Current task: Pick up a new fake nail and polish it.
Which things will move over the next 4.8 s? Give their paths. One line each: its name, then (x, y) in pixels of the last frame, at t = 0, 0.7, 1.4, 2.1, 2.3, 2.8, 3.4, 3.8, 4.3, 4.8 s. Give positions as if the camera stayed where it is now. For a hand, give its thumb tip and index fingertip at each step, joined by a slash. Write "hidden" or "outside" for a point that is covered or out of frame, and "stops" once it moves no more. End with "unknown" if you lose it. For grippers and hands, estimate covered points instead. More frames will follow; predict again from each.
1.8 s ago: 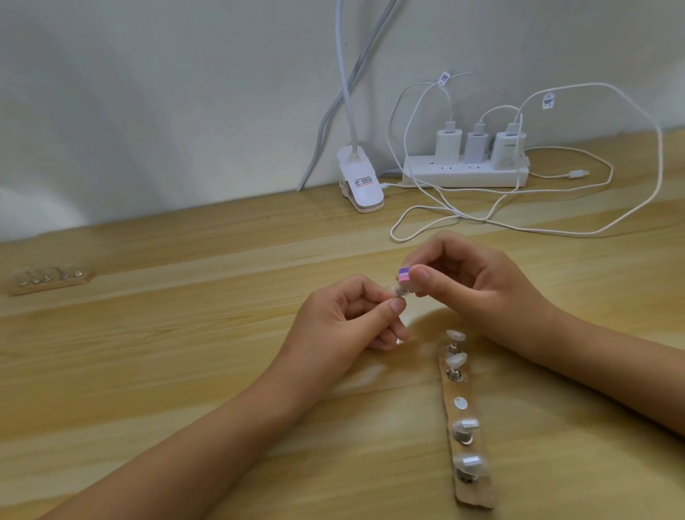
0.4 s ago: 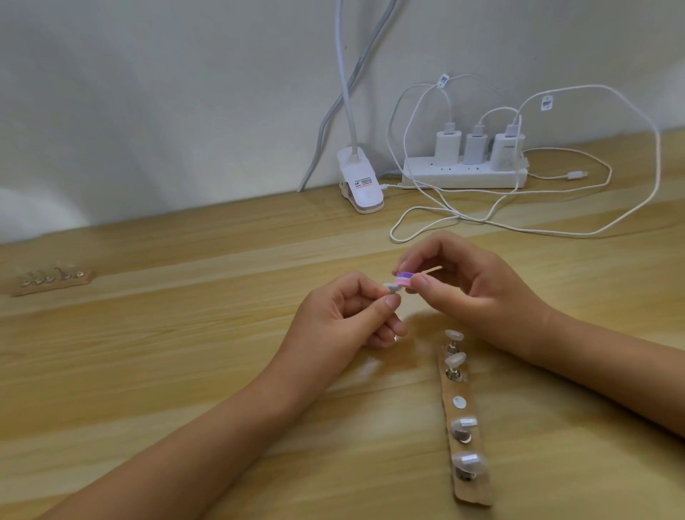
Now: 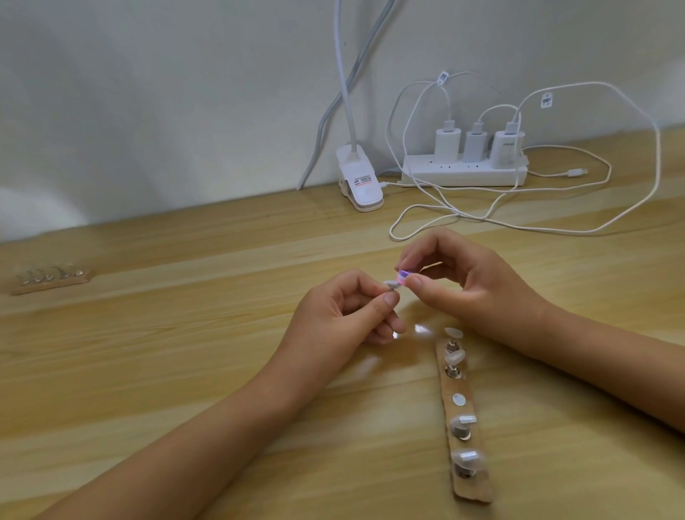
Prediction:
pink and purple nail buffer: (404, 277) (409, 282) (411, 252) (418, 260) (403, 275) (407, 273) (410, 277) (403, 285) (406, 279) (405, 278)
fake nail on metal stand: (392, 286) (390, 286) (398, 284) (401, 287) (400, 291) (403, 289) (405, 294) (407, 299) (404, 294) (404, 293)
left hand: (395, 298)/(393, 304) (393, 296)/(393, 304) (396, 298)/(408, 292) (403, 301)/(400, 291) (401, 304)/(388, 303) (403, 307)/(390, 305) (407, 306)/(391, 306) (409, 311)/(394, 307) (406, 308)/(391, 307) (403, 304)/(389, 306)
right hand: (408, 279)/(407, 270) (407, 289)/(410, 273) (417, 249)/(410, 243) (424, 246)/(413, 253) (412, 266)/(406, 271) (414, 270)/(411, 274) (413, 266)/(413, 279) (407, 276)/(410, 278) (409, 275)/(400, 274) (412, 272)/(401, 277)

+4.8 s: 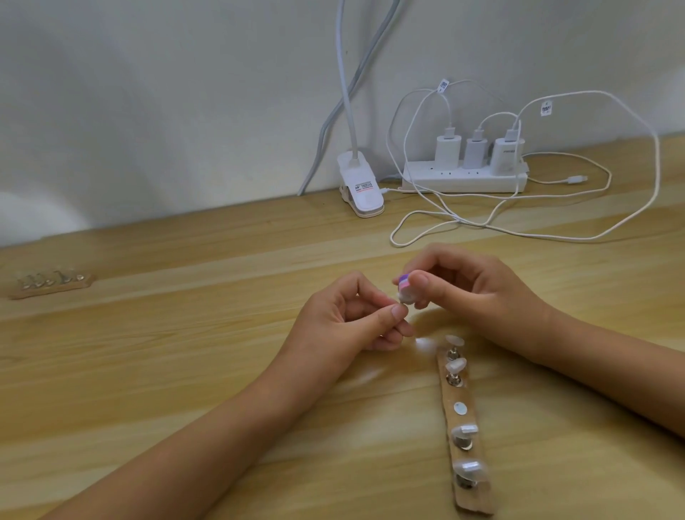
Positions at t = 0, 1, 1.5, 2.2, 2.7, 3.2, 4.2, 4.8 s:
pink and purple nail buffer: (406, 285) (409, 285) (409, 283) (406, 286) (415, 292) (435, 255) (428, 248) (435, 239)
fake nail on metal stand: (405, 300) (401, 296) (402, 300) (406, 300) (367, 266) (439, 335) (466, 391) (450, 391)
fake nail on metal stand: (464, 436) (464, 436) (464, 436) (464, 436) (464, 436) (464, 436) (465, 425) (394, 296)
fake nail on metal stand: (469, 473) (469, 473) (469, 473) (469, 473) (469, 473) (469, 473) (471, 460) (439, 453)
brown nail holder strip: (463, 426) (463, 426) (463, 426) (463, 426) (463, 426) (463, 426) (463, 416) (443, 415)
left hand: (403, 312)/(390, 313) (399, 308)/(386, 310) (404, 313)/(391, 312) (404, 313)/(390, 314) (373, 280)/(367, 274) (443, 351)/(439, 347) (457, 426)/(461, 412) (390, 306)/(391, 311)
right hand: (413, 279)/(402, 284) (405, 279)/(406, 284) (411, 277)/(405, 285) (407, 287)/(406, 288) (418, 282)/(415, 293) (443, 234)/(427, 252) (440, 232)/(409, 231) (448, 217)/(418, 231)

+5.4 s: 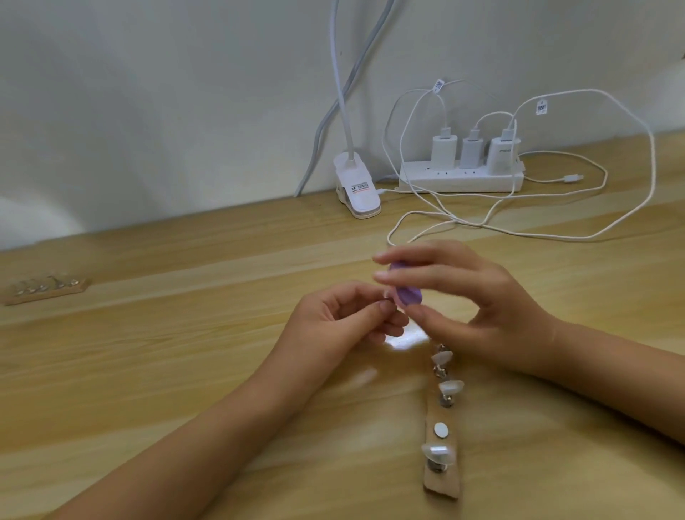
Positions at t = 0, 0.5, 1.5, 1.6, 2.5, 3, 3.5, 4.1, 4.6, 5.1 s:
pink and purple nail buffer: (405, 287) (396, 291) (417, 296) (409, 274) (400, 286) (400, 286) (392, 286) (399, 266) (394, 280) (397, 275)
left hand: (385, 304)/(400, 302) (391, 312)/(398, 315) (393, 313)/(401, 316) (392, 312)/(399, 315) (389, 307)/(389, 312) (393, 308)/(388, 312) (386, 299)/(384, 302) stops
right hand: (403, 298)/(381, 268) (392, 310)/(390, 272) (416, 290)/(388, 282) (406, 281)/(391, 260) (416, 296)/(390, 282) (421, 286)/(386, 282) (410, 285)/(379, 264) (404, 290)/(387, 242) (402, 288)/(383, 251) (400, 290)/(388, 251)

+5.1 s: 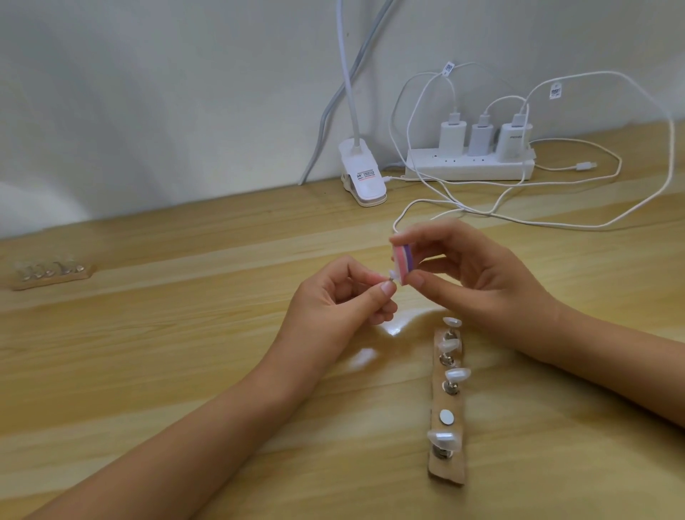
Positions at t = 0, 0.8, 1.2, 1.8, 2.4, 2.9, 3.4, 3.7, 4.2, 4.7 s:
pink and purple nail buffer: (404, 262) (403, 260) (401, 263) (409, 260) (412, 267) (410, 273) (405, 284) (423, 255) stops
fake nail on metal stand: (455, 381) (455, 381) (455, 381) (455, 381) (455, 381) (455, 381) (455, 381) (455, 381) (455, 381) (427, 338)
fake nail on metal stand: (394, 276) (404, 284) (395, 275) (397, 279) (399, 277) (399, 285) (399, 289) (416, 293) (469, 431) (433, 362)
fake nail on metal stand: (444, 444) (444, 444) (444, 444) (444, 444) (444, 444) (444, 444) (444, 444) (444, 444) (444, 444) (428, 389)
brown nail holder strip: (447, 406) (447, 406) (447, 406) (447, 406) (447, 406) (447, 406) (447, 406) (447, 406) (447, 406) (427, 360)
left hand: (391, 286)/(385, 289) (399, 296)/(394, 297) (391, 286)/(387, 289) (397, 291)/(392, 291) (396, 290)/(390, 291) (393, 291)/(389, 294) (391, 292)/(389, 296) (409, 308)/(417, 298) (454, 421)/(466, 409) (432, 363)/(414, 362)
right hand: (406, 278)/(395, 237) (411, 273)/(395, 236) (409, 275)/(386, 244) (409, 274)/(395, 243) (416, 283)/(415, 250) (415, 281)/(383, 259) (421, 279)/(383, 263) (426, 262)/(396, 247) (430, 257)/(402, 241) (428, 257)/(402, 240)

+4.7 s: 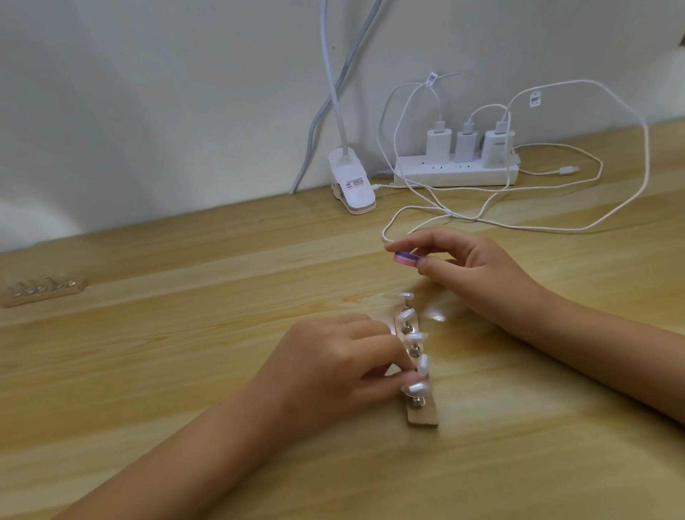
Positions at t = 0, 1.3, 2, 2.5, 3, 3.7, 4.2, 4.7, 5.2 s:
pink and purple nail buffer: (407, 259) (405, 250) (390, 280) (396, 279) (394, 287) (390, 295) (391, 277) (392, 282) (390, 285)
fake nail on metal stand: (416, 395) (378, 288) (383, 292) (387, 290) (384, 294) (381, 298) (385, 288) (388, 293) (387, 295)
left hand: (420, 369)/(402, 368) (379, 299)/(389, 291) (389, 297)/(392, 301) (384, 298)/(391, 295) (384, 299)/(388, 304) (382, 299)/(387, 304) (381, 296)/(387, 300) (385, 299)/(388, 305) (386, 299)/(388, 302)
right hand: (415, 264)/(389, 248) (408, 258)/(387, 237) (391, 293)/(373, 280) (391, 294)/(375, 280) (396, 296)/(381, 257) (391, 298)/(382, 276) (395, 288)/(386, 265) (396, 283)/(383, 264) (393, 280)/(381, 264)

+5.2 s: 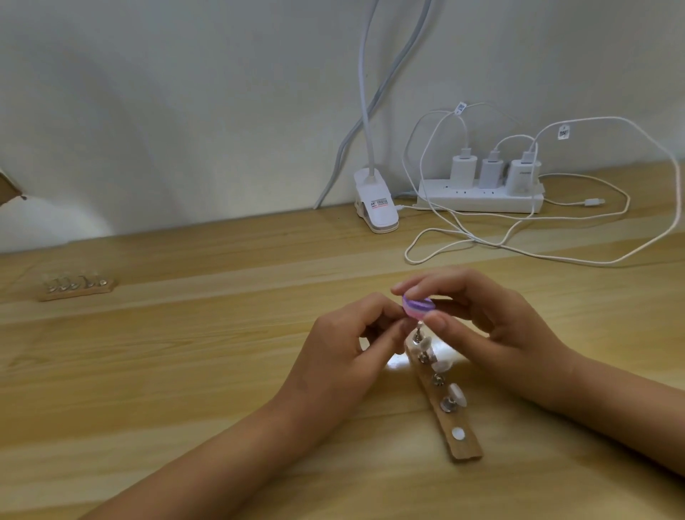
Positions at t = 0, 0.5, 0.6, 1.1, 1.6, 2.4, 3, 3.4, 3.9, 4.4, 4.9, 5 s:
pink and purple nail buffer: (418, 308) (420, 300) (423, 298) (420, 300) (418, 300) (419, 309) (420, 308) (425, 289) (418, 306) (417, 312) (420, 297) (416, 313)
fake nail on metal stand: (413, 317) (419, 313) (421, 312) (418, 311) (402, 299) (405, 312) (406, 312) (415, 310) (405, 302) (403, 313) stops
left hand: (412, 321)/(414, 324) (418, 323)/(405, 306) (414, 322)/(403, 318) (411, 318)/(398, 318) (401, 310)/(408, 300) (405, 315)/(411, 305) (410, 316)/(411, 303) (410, 318)/(411, 313) (404, 313)/(400, 308) (410, 321)/(403, 314) stops
right hand: (422, 303)/(411, 287) (433, 299)/(416, 288) (428, 294)/(415, 288) (436, 296)/(418, 285) (423, 317)/(417, 284) (417, 327)/(411, 280) (420, 320)/(407, 281) (420, 308)/(406, 272) (419, 319)/(411, 281) (416, 321)/(412, 281) stops

